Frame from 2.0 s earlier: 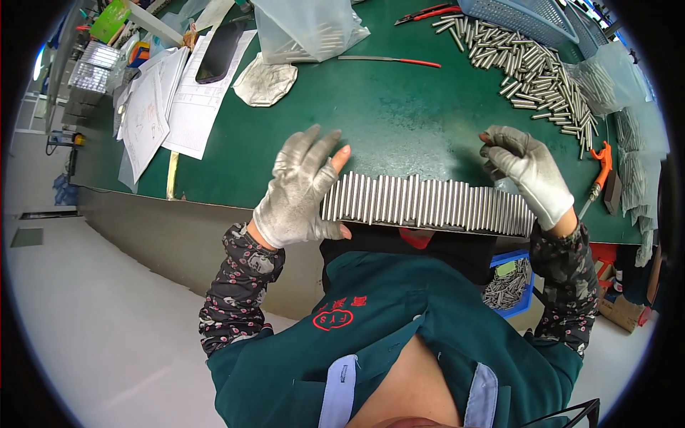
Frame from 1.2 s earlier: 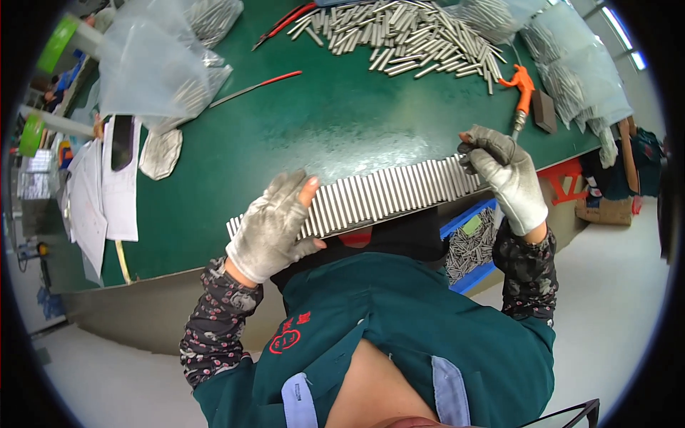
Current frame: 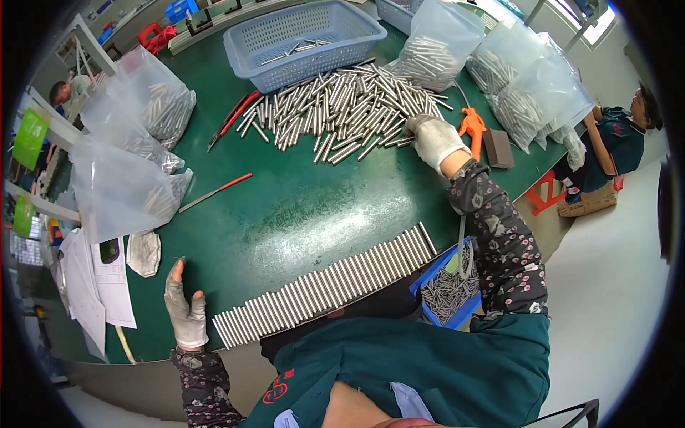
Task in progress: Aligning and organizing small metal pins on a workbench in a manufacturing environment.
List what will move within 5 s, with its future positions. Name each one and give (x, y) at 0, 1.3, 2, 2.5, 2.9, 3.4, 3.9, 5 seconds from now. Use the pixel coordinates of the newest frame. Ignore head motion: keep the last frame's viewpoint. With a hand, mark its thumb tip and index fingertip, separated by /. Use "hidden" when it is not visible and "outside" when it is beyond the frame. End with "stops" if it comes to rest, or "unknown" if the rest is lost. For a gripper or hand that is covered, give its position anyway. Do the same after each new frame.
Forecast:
small bunch of metal pins: hidden (378, 170) (377, 175) (378, 176) (382, 176) (382, 174) (387, 181) (366, 171)
left hand: (202, 292)/(178, 263) (371, 180)/(362, 168) (362, 180)/(361, 168) (365, 186)/(359, 172) (384, 202)/(378, 150) (386, 197)/(381, 158) (324, 152)/(324, 131) (342, 182)/(345, 165)
right hand: (415, 140)/(409, 132) (402, 195)/(395, 185) (393, 183)/(394, 173) (387, 178)/(386, 172) (412, 152)/(406, 149) (421, 169)/(417, 166) (380, 202)/(380, 164) (382, 186)/(381, 154)

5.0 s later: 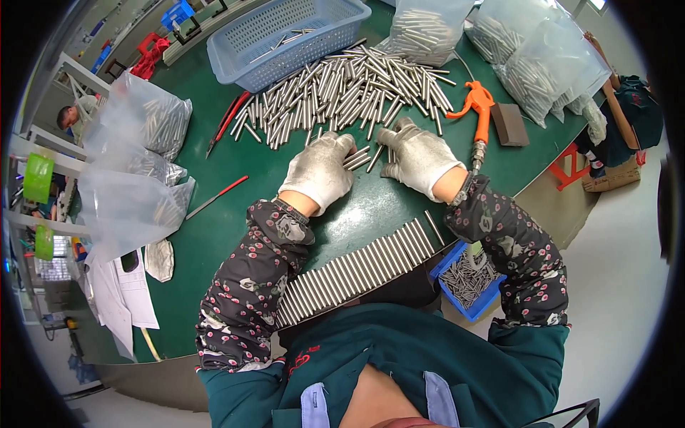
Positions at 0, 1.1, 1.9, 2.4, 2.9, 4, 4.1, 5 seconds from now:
row of metal pins: (342, 277) (342, 277) (342, 277) (342, 277) (342, 277) (380, 258) (379, 260) (377, 247)
small bunch of metal pins: (369, 158) (360, 173) (379, 166) (437, 182) (438, 212) hidden hidden hidden
left hand: (345, 172)/(347, 153) (349, 190)/(352, 185) (382, 192)/(359, 138) (425, 183)/(421, 155) (404, 223)/(414, 167) (427, 254)/(448, 184) (422, 258)/(444, 190) (377, 258)/(400, 195)
right hand: (387, 173)/(385, 138) (377, 170)/(361, 150) (391, 189)/(376, 142) (454, 194)/(433, 159) (462, 222)/(455, 185) (467, 232)/(465, 212) (466, 238)/(466, 217) (465, 244)/(470, 220)

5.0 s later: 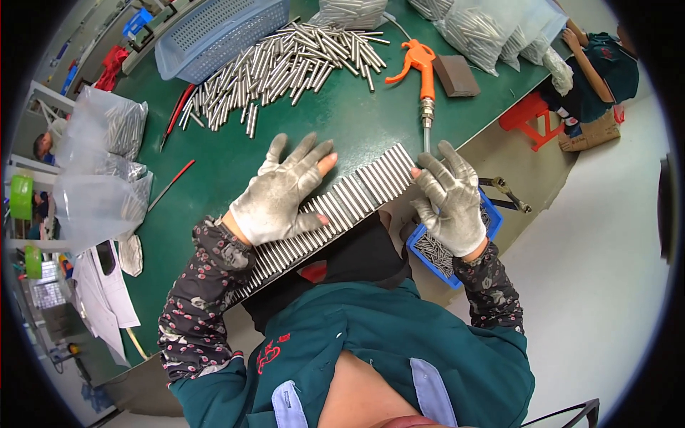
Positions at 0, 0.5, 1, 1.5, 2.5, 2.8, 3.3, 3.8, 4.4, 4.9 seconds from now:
row of metal pins: (325, 214) (320, 220) (321, 220) (311, 227) (297, 235) (286, 242) (276, 251) (288, 241) (305, 237) (313, 229)
left hand: (323, 224)/(335, 156) (348, 250)/(358, 183) (317, 274)/(321, 203) (281, 283)/(279, 211) (266, 304)/(250, 232) (227, 321)/(199, 260) (227, 329)/(184, 270) (255, 343)/(223, 303) (233, 343)/(187, 301) (237, 324)/(196, 276)
right hand: (417, 200)/(417, 174) (416, 207)/(409, 178) (403, 210)/(404, 180) (366, 275)/(357, 259) (331, 296)/(317, 284) (328, 297)/(314, 285) (297, 301)/(287, 298) (286, 321)/(250, 295) (303, 287)/(294, 227) (333, 251)/(339, 184)

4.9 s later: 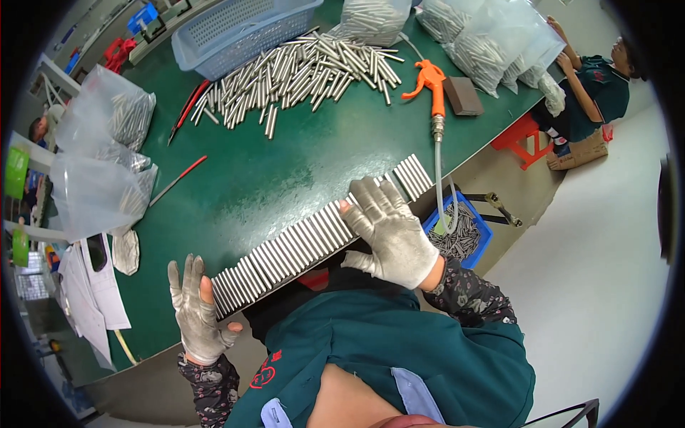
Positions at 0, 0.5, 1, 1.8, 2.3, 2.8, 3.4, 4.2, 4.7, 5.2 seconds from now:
orange air blow gun: (431, 78) (427, 81) (407, 106) (497, 229) (477, 268) (457, 282) (459, 281) (450, 283) (433, 299) (439, 291)
left hand: (244, 328)/(205, 276) (284, 313)/(269, 255) (317, 239)/(268, 123) (400, 221)/(425, 173) (388, 240)/(412, 172) (388, 237)/(412, 172) (389, 231)/(411, 173) (345, 271)/(376, 197) (343, 266)/(376, 196) (347, 270)/(377, 193)
right hand: (345, 255)/(353, 191) (425, 110)/(436, 97) (417, 176)/(439, 114) (479, 256)/(464, 240) (461, 291)/(460, 289) (450, 298)/(450, 296) (446, 301)/(446, 294) (432, 311)/(431, 299) (426, 315)/(427, 300) (429, 309)/(429, 295)

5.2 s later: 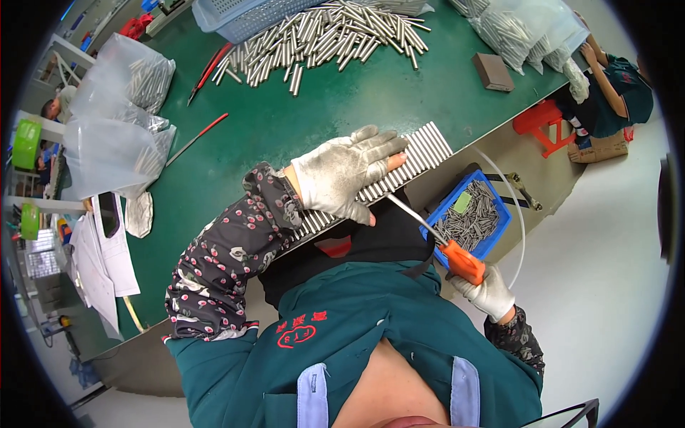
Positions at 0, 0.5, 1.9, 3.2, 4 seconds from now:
orange air blow gun: (463, 262) (449, 265) (417, 264) (373, 270) (340, 271)
row of metal pins: (348, 196) (345, 196) (324, 200) (315, 208) (305, 214)
left hand: (372, 231)/(408, 153) (327, 255)/(350, 170) (289, 281)/(296, 198) (269, 290)/(263, 214) (254, 301)/(237, 234)
right hand: (451, 282)/(451, 267) (438, 286)/(438, 267) (421, 279)/(420, 258) (394, 283)/(391, 269) (369, 286)/(364, 269)

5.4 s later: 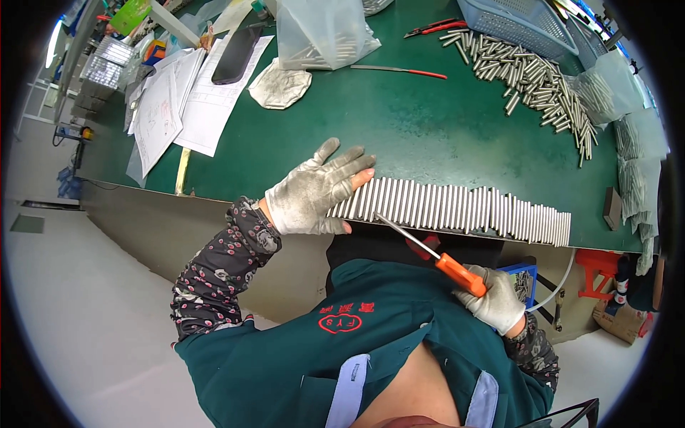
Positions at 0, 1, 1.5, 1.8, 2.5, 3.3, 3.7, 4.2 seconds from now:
orange air blow gun: (461, 275) (594, 159) (591, 169) stops
row of metal pins: (437, 207) (450, 211) (450, 211) (450, 211) (441, 209) (433, 209) (423, 210) (392, 213)
right hand: (459, 293)/(462, 276) (579, 172)/(595, 168) (581, 184)/(596, 177) (553, 215)/(576, 181) (390, 271)/(386, 217) (473, 223)/(475, 185) (457, 207)/(465, 173) (404, 201)/(407, 177)

